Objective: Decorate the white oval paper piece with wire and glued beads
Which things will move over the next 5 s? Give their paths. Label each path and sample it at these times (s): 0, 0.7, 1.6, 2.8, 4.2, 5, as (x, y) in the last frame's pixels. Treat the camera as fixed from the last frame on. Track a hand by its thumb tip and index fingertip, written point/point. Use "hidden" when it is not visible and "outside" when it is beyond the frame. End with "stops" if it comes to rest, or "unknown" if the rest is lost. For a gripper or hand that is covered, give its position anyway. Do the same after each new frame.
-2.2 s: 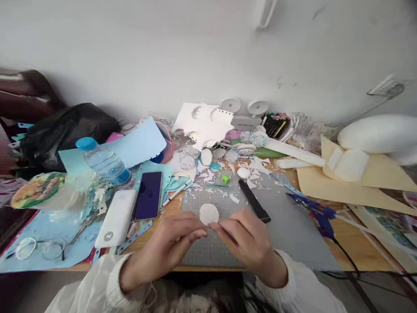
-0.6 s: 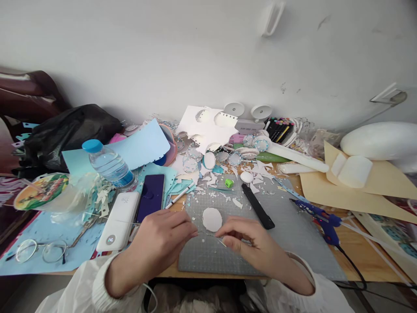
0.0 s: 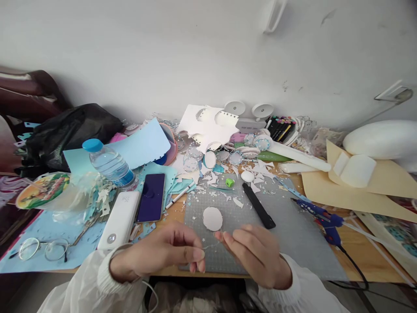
thin metal wire: (208, 247) (208, 231) (206, 233) (205, 229) (207, 219) (205, 224)
left hand: (210, 256)/(200, 277) (198, 244)/(211, 231) (196, 242)/(206, 235) (197, 228)/(202, 227) (198, 223)/(199, 215) (194, 222)/(196, 228)
right hand: (224, 232)/(222, 240) (220, 231)/(218, 227) (220, 229)/(223, 233) (218, 235)/(223, 236) (231, 221)/(224, 228) (223, 229)/(221, 229)

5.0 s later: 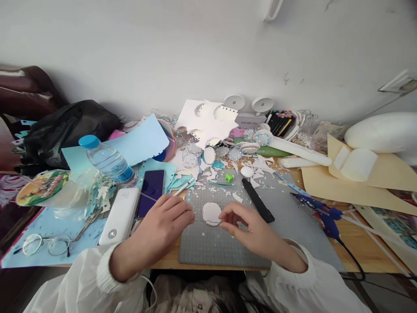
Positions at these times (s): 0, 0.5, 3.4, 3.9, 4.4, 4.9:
thin metal wire: (203, 219) (199, 215) outside outside (208, 234) (208, 226)
plastic water bottle with blue cap: (110, 163) (110, 163) outside (159, 311) outside (185, 276)
left hand: (192, 217)/(194, 222) (193, 214)/(188, 223) (178, 250)/(213, 277) (181, 234)/(198, 287) (177, 261)/(187, 281) (207, 239)/(204, 242)
right hand: (222, 223)/(220, 223) (224, 219)/(218, 221) outside unknown

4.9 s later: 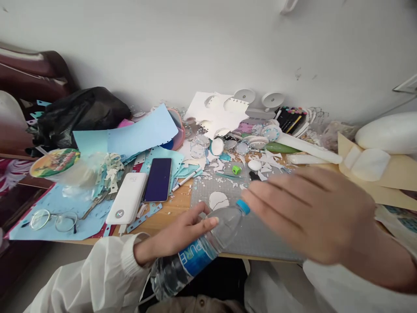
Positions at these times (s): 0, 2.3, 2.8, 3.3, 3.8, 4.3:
thin metal wire: (220, 203) (219, 249) (227, 232) (224, 228) (222, 224) (222, 222)
plastic water bottle with blue cap: (194, 252) (199, 264) (208, 276) (203, 273) (199, 264) (195, 268)
left hand: (217, 219)/(212, 224) (209, 211)/(230, 241) (227, 230)/(236, 251) (221, 222)/(229, 227) (214, 216)/(219, 219) (211, 221)/(218, 220)
right hand: (258, 207)/(247, 198) (228, 225)/(237, 237) (223, 212)/(231, 210) (228, 235)/(220, 233) (238, 228)/(228, 219) (244, 247)/(232, 235)

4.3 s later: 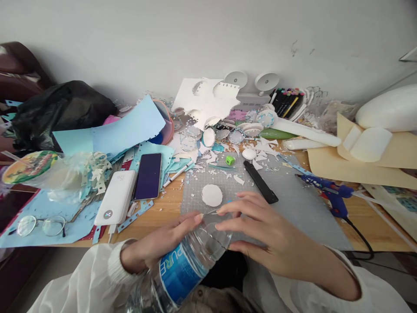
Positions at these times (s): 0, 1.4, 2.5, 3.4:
thin metal wire: (210, 217) (208, 234) (204, 230) (209, 236)
plastic water bottle with blue cap: (182, 266) (187, 254) (184, 252) (206, 239)
left hand: (198, 217)/(209, 214) (202, 213)/(205, 225) (196, 204)/(208, 215) (208, 197)/(237, 217)
right hand: (229, 244)/(217, 231) (220, 232)/(226, 249) (216, 239)/(216, 236) (227, 286)/(211, 211)

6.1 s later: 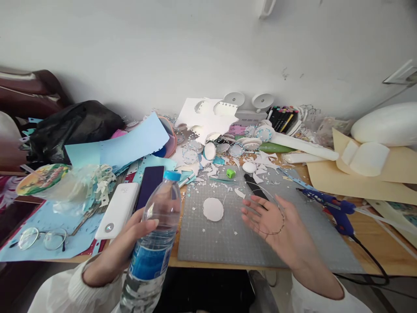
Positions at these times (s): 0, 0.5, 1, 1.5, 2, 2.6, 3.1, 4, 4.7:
thin metal wire: (277, 228) (256, 229) (222, 213) (237, 217) (239, 220) (201, 238) (208, 250) (228, 236) (206, 249)
plastic water bottle with blue cap: (153, 243) (175, 261) (180, 260) (175, 253) (173, 260) (173, 261) (177, 263) (181, 275) (185, 276)
left hand: (158, 217)/(175, 207) (191, 267)/(195, 237) (205, 275)/(198, 228) (198, 239)/(205, 215) (191, 225)/(207, 226) (183, 226)/(208, 228) (191, 224)/(207, 234) (185, 220)/(214, 242) (191, 226)/(213, 249)
right hand: (269, 193)/(255, 197) (256, 190)/(244, 196) (229, 197)/(219, 207) (232, 190)/(223, 200) (231, 189)/(220, 199) (226, 217)/(224, 203) (209, 249)/(215, 226) (275, 235)/(266, 234) (223, 260)/(213, 264)

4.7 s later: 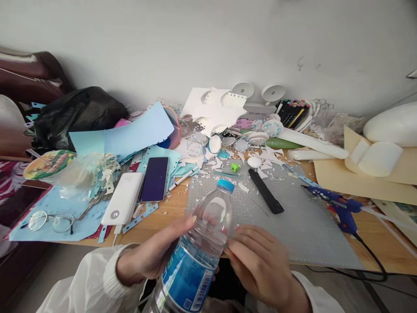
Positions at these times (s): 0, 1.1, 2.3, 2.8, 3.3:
thin metal wire: (212, 238) (215, 248) (219, 232) (219, 238) (218, 250)
plastic water bottle with blue cap: (192, 263) (194, 278) (186, 247) (193, 259) (187, 269)
left hand: (198, 216)/(219, 239) (208, 228)/(234, 251) (207, 235)/(192, 222) (206, 230)/(208, 223) (200, 231)/(215, 258)
right hand: (229, 250)/(219, 253) (220, 227)/(204, 217) (236, 241)/(261, 267) (234, 245)/(241, 269) (237, 262)/(230, 265)

